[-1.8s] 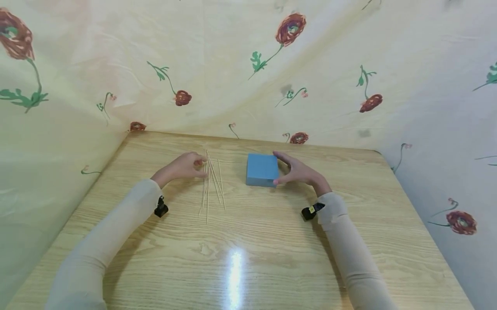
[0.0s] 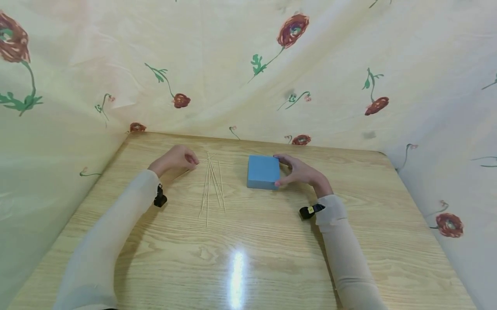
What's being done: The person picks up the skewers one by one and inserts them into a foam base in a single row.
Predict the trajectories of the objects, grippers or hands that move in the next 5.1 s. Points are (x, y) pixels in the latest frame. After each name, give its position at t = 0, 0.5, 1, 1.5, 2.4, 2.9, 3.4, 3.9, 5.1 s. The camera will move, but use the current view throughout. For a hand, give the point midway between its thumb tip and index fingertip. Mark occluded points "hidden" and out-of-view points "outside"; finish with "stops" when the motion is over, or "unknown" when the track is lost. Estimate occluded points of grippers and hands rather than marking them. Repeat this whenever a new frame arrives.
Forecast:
thin wooden skewer: (182, 174) (179, 173) (178, 170) (185, 166) (201, 154) (217, 148) (239, 141) (260, 136) (277, 129)
left hand: (205, 166) (200, 166) (198, 164) (198, 163) (215, 147) (230, 141) (250, 137) (269, 133) (283, 136)

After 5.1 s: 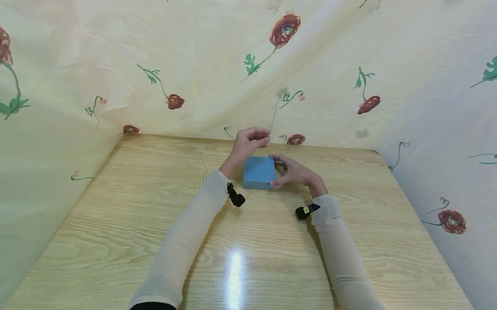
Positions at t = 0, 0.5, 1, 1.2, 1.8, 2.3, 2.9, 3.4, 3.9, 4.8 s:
left hand: (277, 135) (278, 137) (279, 138) (279, 139) (279, 141) (278, 142) (278, 143) (278, 143) (278, 144) (269, 143)

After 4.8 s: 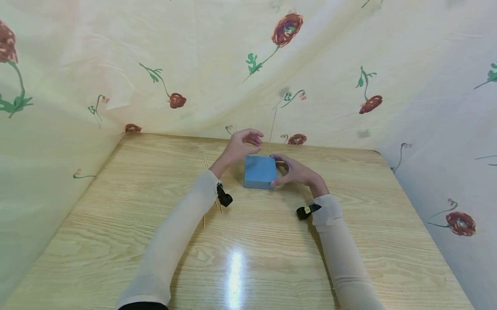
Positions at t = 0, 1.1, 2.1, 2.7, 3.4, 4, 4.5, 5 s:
thin wooden skewer: hidden (201, 184) (201, 184) (200, 184) (184, 184) (178, 181) stops
left hand: (270, 142) (227, 157) (212, 170) (213, 176) (201, 176) (195, 176) stops

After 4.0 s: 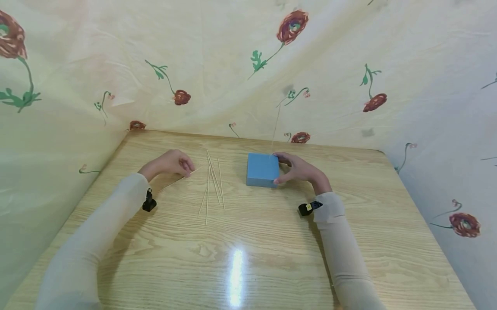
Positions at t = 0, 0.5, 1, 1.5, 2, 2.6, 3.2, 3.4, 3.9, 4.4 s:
thin wooden skewer: (182, 177) (181, 177) (183, 176) (180, 172) (176, 174) (173, 169) (185, 161) (197, 155) (215, 150) (229, 145)
left hand: (199, 173) (199, 173) (197, 172) (197, 170) (195, 170) (190, 165) (200, 157) (207, 153) (223, 148) (239, 144)

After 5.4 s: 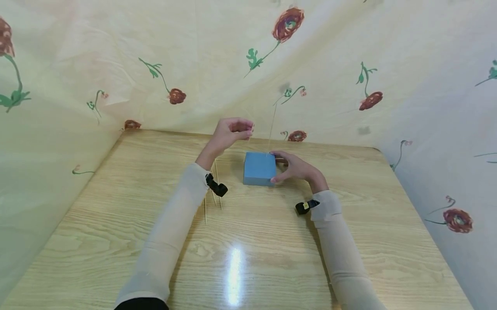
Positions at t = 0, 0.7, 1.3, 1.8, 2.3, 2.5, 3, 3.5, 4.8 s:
thin wooden skewer: (251, 132) (260, 129) (261, 127) (265, 128) stops
left hand: (261, 130) (269, 126) (271, 124) (274, 125) (274, 126) stops

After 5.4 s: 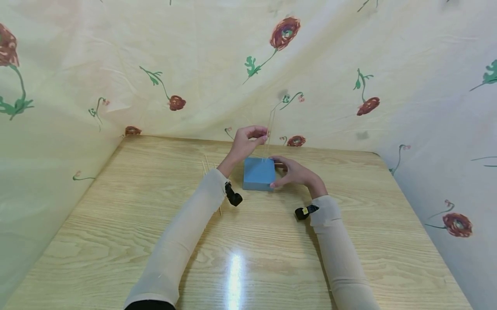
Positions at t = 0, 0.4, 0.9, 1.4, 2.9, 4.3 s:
left hand: (276, 134) (277, 134) (277, 134) (277, 134) (275, 134) (248, 143)

